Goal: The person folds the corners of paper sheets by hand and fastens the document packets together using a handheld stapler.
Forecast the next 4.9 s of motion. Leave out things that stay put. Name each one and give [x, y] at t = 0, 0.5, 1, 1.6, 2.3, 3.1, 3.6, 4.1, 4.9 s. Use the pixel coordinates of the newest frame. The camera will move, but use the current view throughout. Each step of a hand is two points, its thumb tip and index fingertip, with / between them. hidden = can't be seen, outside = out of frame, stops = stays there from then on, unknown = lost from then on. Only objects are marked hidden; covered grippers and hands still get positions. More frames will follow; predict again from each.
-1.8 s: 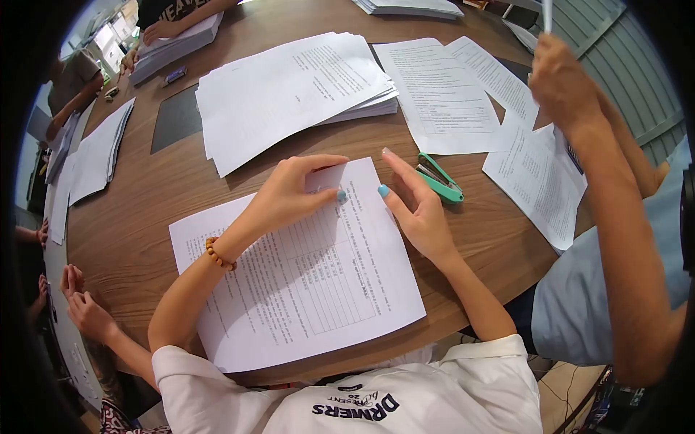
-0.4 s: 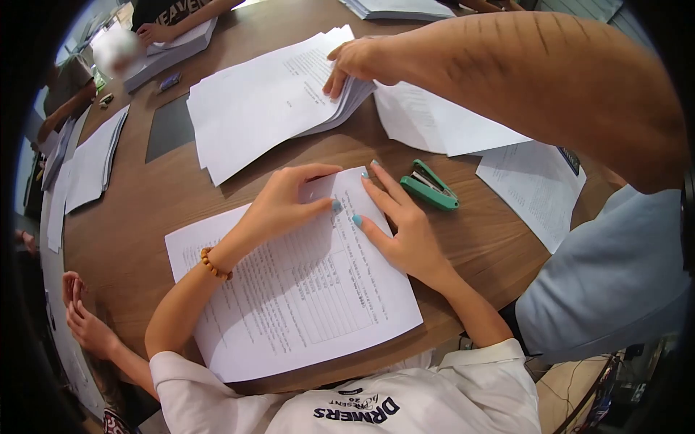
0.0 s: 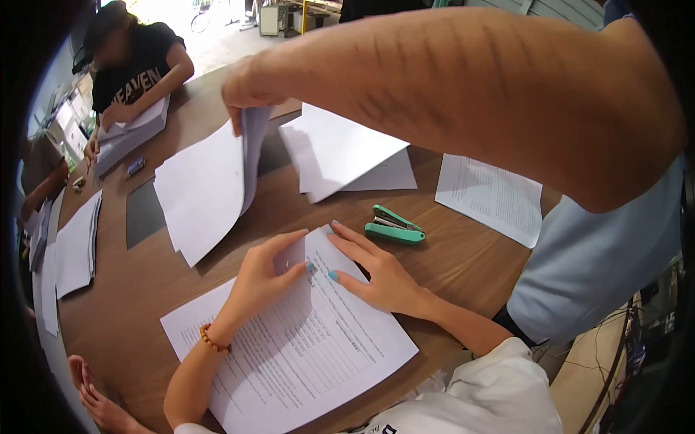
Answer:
left hand: [306, 267]/[304, 232] [304, 269]/[301, 234] [304, 269]/[302, 236] [304, 269]/[303, 236] [303, 258]/[303, 235] [284, 241]/[288, 238] [240, 264]/[245, 263] [246, 269]/[245, 270] [113, 299]/[132, 263]
right hand: [338, 278]/[333, 237] [338, 278]/[331, 237] [338, 276]/[331, 236] [341, 262]/[337, 221] [384, 358]/[362, 359] [378, 373]/[356, 367] [349, 404]/[328, 402] [345, 396]/[325, 393] [344, 174]/[317, 174]

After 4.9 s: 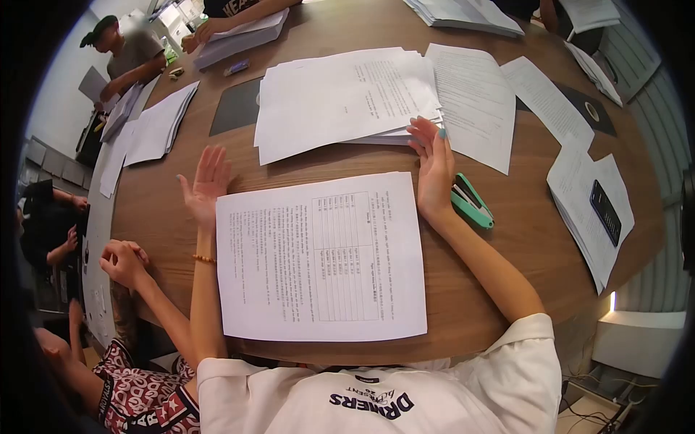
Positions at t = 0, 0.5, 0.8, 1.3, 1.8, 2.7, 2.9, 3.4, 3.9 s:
stack of printed sheets with a table on the top page: [320, 258] [327, 261] [349, 257] [346, 258] [347, 259] [382, 269] [385, 265] [388, 258] [389, 258]
left hand: [178, 173]/[208, 148] [221, 197]/[248, 187] [230, 193]/[265, 182] [221, 182]/[265, 165] [238, 187]/[276, 192] [368, 159]/[375, 152] [420, 203]/[425, 168] [411, 178]/[422, 162] [431, 169]/[437, 164]
right hand: [441, 129]/[416, 120] [441, 162]/[411, 159] [471, 156]/[441, 151] [468, 153]/[438, 147] [467, 150]/[440, 156] [490, 224]/[482, 196] [477, 239]/[470, 212] [475, 216]/[466, 193] [473, 224]/[473, 193]

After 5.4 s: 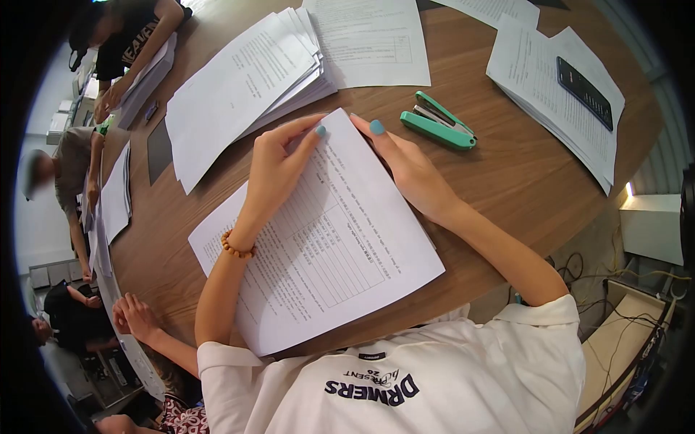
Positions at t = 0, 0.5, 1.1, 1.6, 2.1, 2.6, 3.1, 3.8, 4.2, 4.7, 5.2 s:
stack of printed sheets with a table on the top page: [315, 239] [319, 234] [313, 235] [304, 235] stops
left hand: [319, 134]/[323, 117] [319, 131]/[325, 111] [316, 145]/[319, 112] [320, 152]/[318, 113] [311, 160]/[314, 119] [312, 162]/[312, 119] [311, 157]/[296, 140] [314, 177]/[316, 164] [314, 178]/[314, 164] [315, 172]/[302, 163] [314, 169]/[300, 153]
right hand: [373, 126]/[349, 123] [374, 103]/[351, 104] [355, 176]/[360, 115] [352, 177]/[346, 132] [358, 174]/[341, 141] [349, 168]/[340, 139] [345, 165]/[333, 153] [348, 153]/[341, 130] [351, 155]/[343, 136] [353, 142]/[343, 115] [348, 149]/[336, 130]

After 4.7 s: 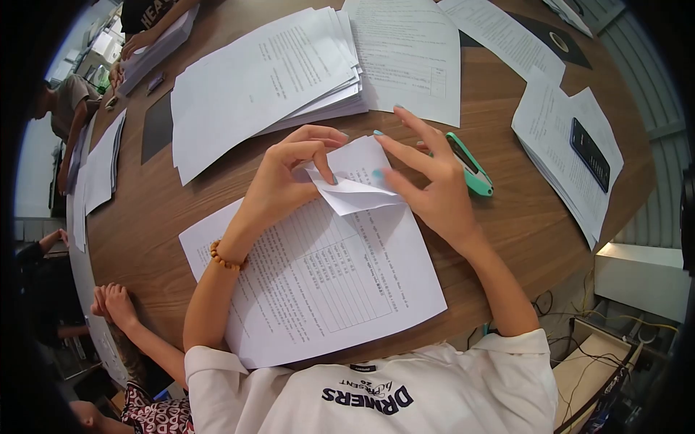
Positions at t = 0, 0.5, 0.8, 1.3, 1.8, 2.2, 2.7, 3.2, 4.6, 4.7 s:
left hand: [339, 195]/[328, 183] [338, 192]/[327, 173] [339, 196]/[322, 188] [338, 192]/[330, 172] [337, 197]/[329, 188] [342, 193]/[341, 177] [335, 197]/[345, 189] [332, 199]/[342, 187] [336, 196]/[354, 177] [338, 196]/[353, 177]
right hand: [384, 173]/[381, 143] [379, 179]/[373, 158] [380, 176]/[379, 144] [377, 179]/[372, 157] [381, 170]/[375, 148] [385, 168]/[382, 140] [381, 170]/[377, 156] [387, 171]/[380, 147] stops

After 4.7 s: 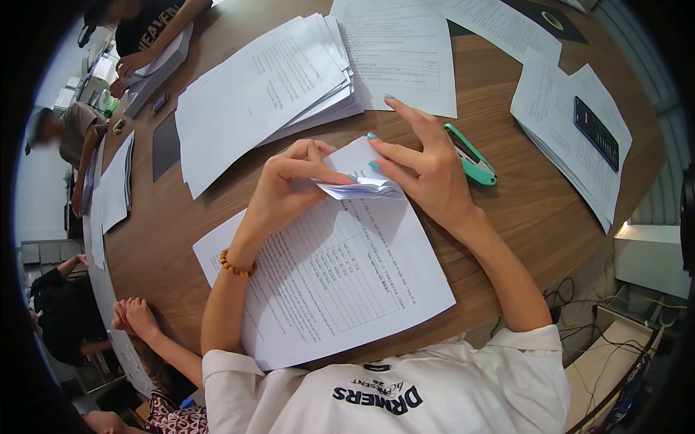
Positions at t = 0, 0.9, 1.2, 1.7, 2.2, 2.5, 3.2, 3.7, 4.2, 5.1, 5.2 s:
left hand: [339, 198]/[350, 178] [338, 198]/[351, 179] [337, 195]/[350, 175] [338, 198]/[347, 138] [341, 192]/[343, 164] [338, 190]/[343, 164] [339, 192]/[342, 167] [339, 192]/[340, 166] [338, 190]/[340, 169] stops
right hand: [379, 164]/[376, 144] [402, 180]/[393, 170] [396, 179]/[386, 173] [377, 175]/[385, 163] [384, 165]/[384, 141] [372, 191]/[371, 157] [379, 191]/[357, 169] [375, 207]/[360, 179] [369, 193]/[365, 150] [378, 174]/[366, 150] [381, 173]/[367, 153]

